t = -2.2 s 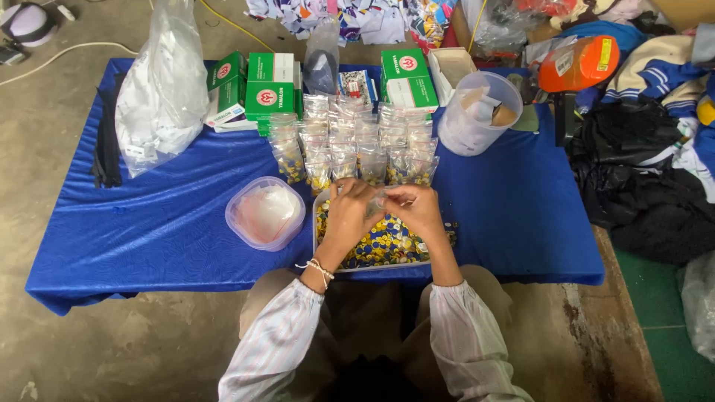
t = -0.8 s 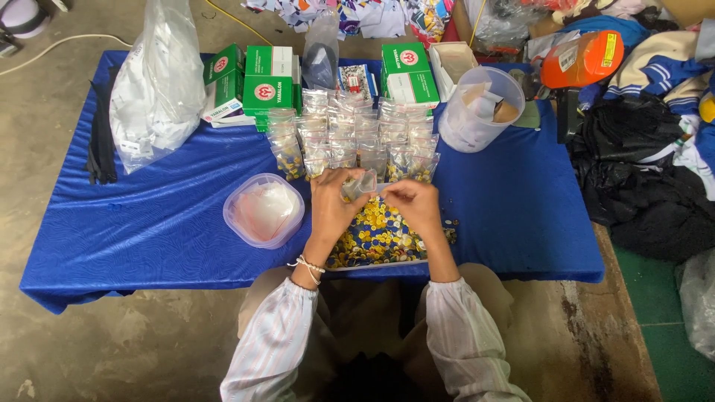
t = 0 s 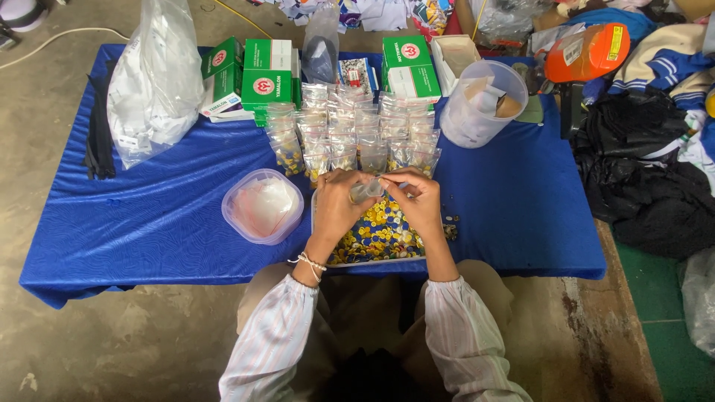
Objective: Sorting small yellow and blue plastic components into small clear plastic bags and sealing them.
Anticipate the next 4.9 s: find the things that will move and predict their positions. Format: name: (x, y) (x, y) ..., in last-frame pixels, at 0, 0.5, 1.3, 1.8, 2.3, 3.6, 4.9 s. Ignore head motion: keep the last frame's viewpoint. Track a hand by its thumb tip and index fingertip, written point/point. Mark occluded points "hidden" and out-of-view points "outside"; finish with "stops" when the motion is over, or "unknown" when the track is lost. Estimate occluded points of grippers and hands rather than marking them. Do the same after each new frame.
small clear zip bag with buttons: (368, 189) (351, 177) (351, 177) (366, 189) (366, 191) (350, 176) (369, 192)
left hand: (376, 200)/(370, 181) (359, 185)/(351, 167) (364, 186)/(354, 166) (372, 201)/(370, 180) (375, 200)/(374, 179) (359, 182)/(351, 165) (375, 203)/(372, 181)
right hand: (383, 182)/(382, 173) (370, 200)/(367, 188) (355, 238)/(351, 236) (387, 183)/(389, 169) (382, 185)/(386, 171) (369, 208)/(369, 198) (391, 181)/(391, 171)

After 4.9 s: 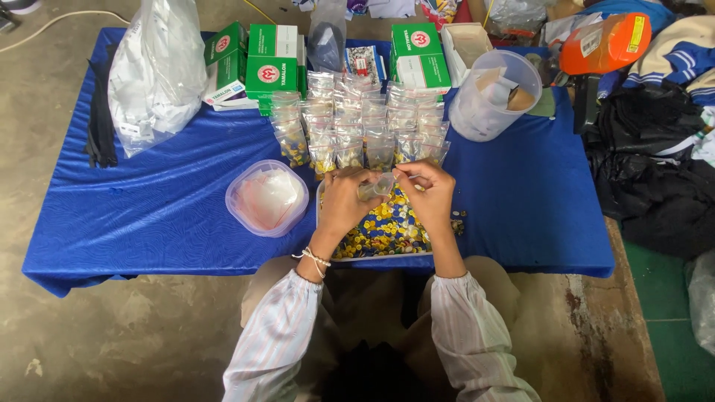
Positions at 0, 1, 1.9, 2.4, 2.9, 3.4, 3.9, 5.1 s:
small clear zip bag with buttons: (375, 186) (365, 174) (366, 175) (374, 185) (374, 187) (376, 185) (359, 171) (374, 188)
left hand: (382, 198)/(380, 175) (372, 185)/(367, 167) (374, 184)/(369, 165) (384, 194)/(381, 174) (383, 194)/(380, 176) (383, 195)/(380, 176) (369, 177)/(363, 158) (382, 198)/(380, 177)
right hand: (399, 175)/(399, 165) (362, 234)/(373, 240) (392, 190)/(393, 182) (390, 181)/(393, 169) (390, 180)/(386, 169) (389, 177)/(388, 165) (383, 214)/(374, 209) (388, 180)/(387, 167)

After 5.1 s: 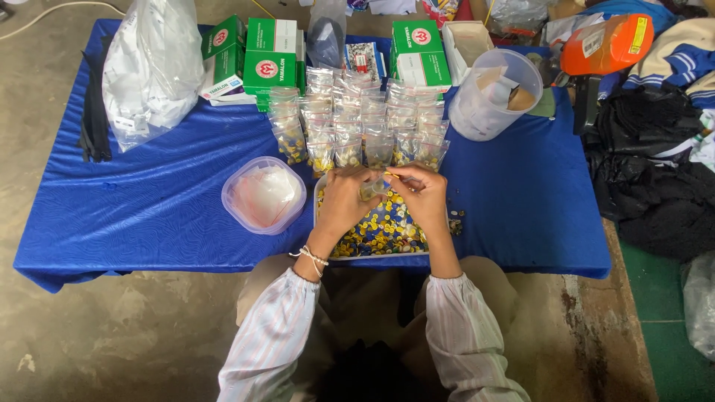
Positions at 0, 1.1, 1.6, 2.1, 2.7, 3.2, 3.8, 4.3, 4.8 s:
small clear zip bag with buttons: (373, 186) (370, 177) (361, 171) (365, 174) (376, 183) (376, 183) (375, 179) (358, 164) (367, 171)
left hand: (381, 197)/(379, 175) (373, 184)/(367, 167) (370, 179)/(364, 161) (371, 183)/(367, 163) (383, 192)/(380, 177) (382, 192)/(378, 175) (376, 189)/(372, 169) (373, 169)/(364, 146) (375, 180)/(371, 158)
right hand: (388, 178)/(387, 165) (387, 178)/(387, 175) (353, 244)/(355, 237) (385, 193)/(382, 184) (392, 178)/(394, 167) (389, 176)/(390, 169) (403, 175)/(397, 172) (357, 239)/(359, 237) (397, 194)/(392, 182)

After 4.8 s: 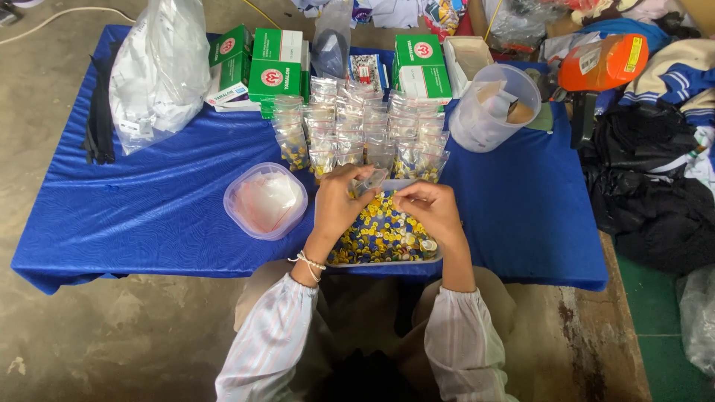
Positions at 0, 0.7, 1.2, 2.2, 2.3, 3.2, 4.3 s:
small clear zip bag with buttons: (369, 181) (381, 193) (382, 193) (386, 189) (386, 189) (361, 178) (373, 181)
left hand: (376, 189)/(373, 168) (388, 204)/(386, 187) (390, 202)/(385, 186) (396, 208)/(387, 178) (395, 209)/(385, 174) (379, 187)/(367, 162) (378, 192)/(372, 169)
right hand: (398, 204)/(394, 192) (397, 188)/(401, 177) (394, 186)/(398, 177) (398, 186)/(393, 184) (398, 187)/(388, 185) (356, 237)/(359, 237) (401, 180)/(403, 170)

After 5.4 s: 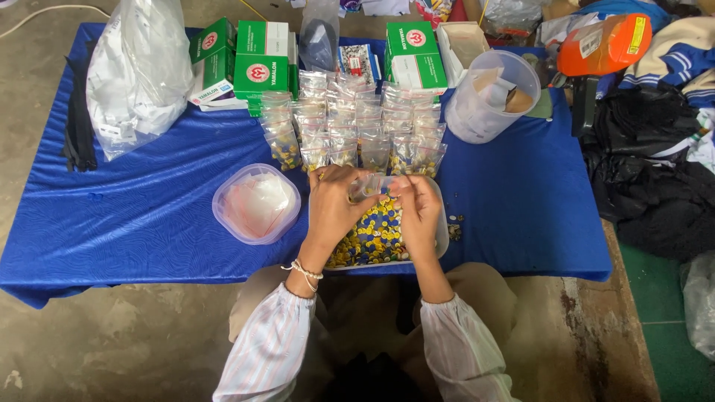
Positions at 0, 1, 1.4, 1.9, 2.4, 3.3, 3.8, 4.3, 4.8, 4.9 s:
small clear zip bag with buttons: (370, 186) (364, 185) (364, 182) (361, 182) (361, 186) (369, 192) (364, 190) (344, 181) (349, 184) (361, 186)
small yellow button: hidden hidden (361, 231) (401, 174) (382, 177) hidden hidden hidden hidden hidden
left hand: (378, 198)/(369, 176) (377, 195)/(369, 171) (376, 196)/(367, 171) (374, 193)/(364, 173) (375, 194)/(365, 176) (379, 202)/(368, 187) (377, 197)/(367, 182) (366, 185)/(352, 171) (368, 191)/(353, 178) (369, 197)/(359, 179)
right hand: (405, 179)/(392, 182) (346, 250)/(350, 252) (362, 235)/(362, 229) (402, 181)/(401, 172) (384, 182)/(382, 172) (382, 184)/(382, 173) (386, 176)/(383, 161) (341, 251)/(342, 242) (378, 195)/(374, 191) (386, 180)/(382, 173)

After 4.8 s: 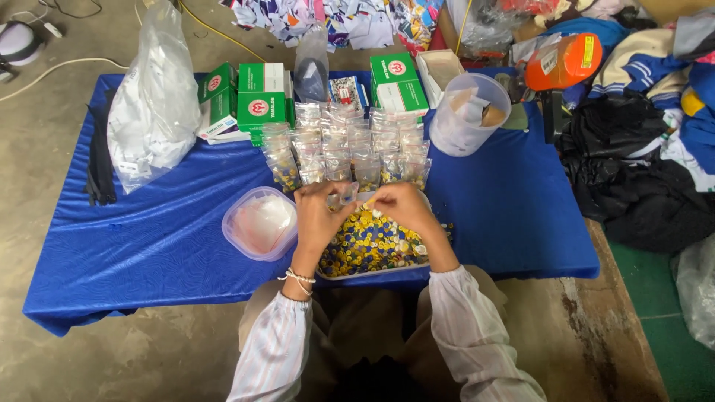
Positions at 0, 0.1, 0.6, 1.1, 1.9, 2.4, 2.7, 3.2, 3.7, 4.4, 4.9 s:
small clear zip bag with buttons: (343, 197) (354, 198) (360, 205) (356, 208) (362, 204) (308, 181) (286, 176) (286, 181) stops
small empty clear zip bag: hidden hidden hidden hidden hidden hidden hidden hidden hidden (265, 226) (347, 208)
left hand: (360, 202)/(346, 191) (362, 207)/(351, 192) (370, 214)/(362, 197) (371, 213)/(358, 199) (379, 214)/(380, 205) (312, 177)/(320, 170) (291, 166)/(294, 161) (287, 173)/(289, 170) (257, 185)/(250, 185) (252, 228)/(248, 225) (345, 200)/(347, 200)
right hand: (370, 206)/(366, 202) (376, 191)/(372, 186) (373, 190)/(373, 182) (361, 198)/(365, 193) (367, 196)/(367, 191) (381, 179)/(382, 168) (375, 182)/(376, 173) (374, 186)/(374, 177) (368, 189)/(367, 181) (365, 199)/(364, 188) (353, 216)/(349, 175)

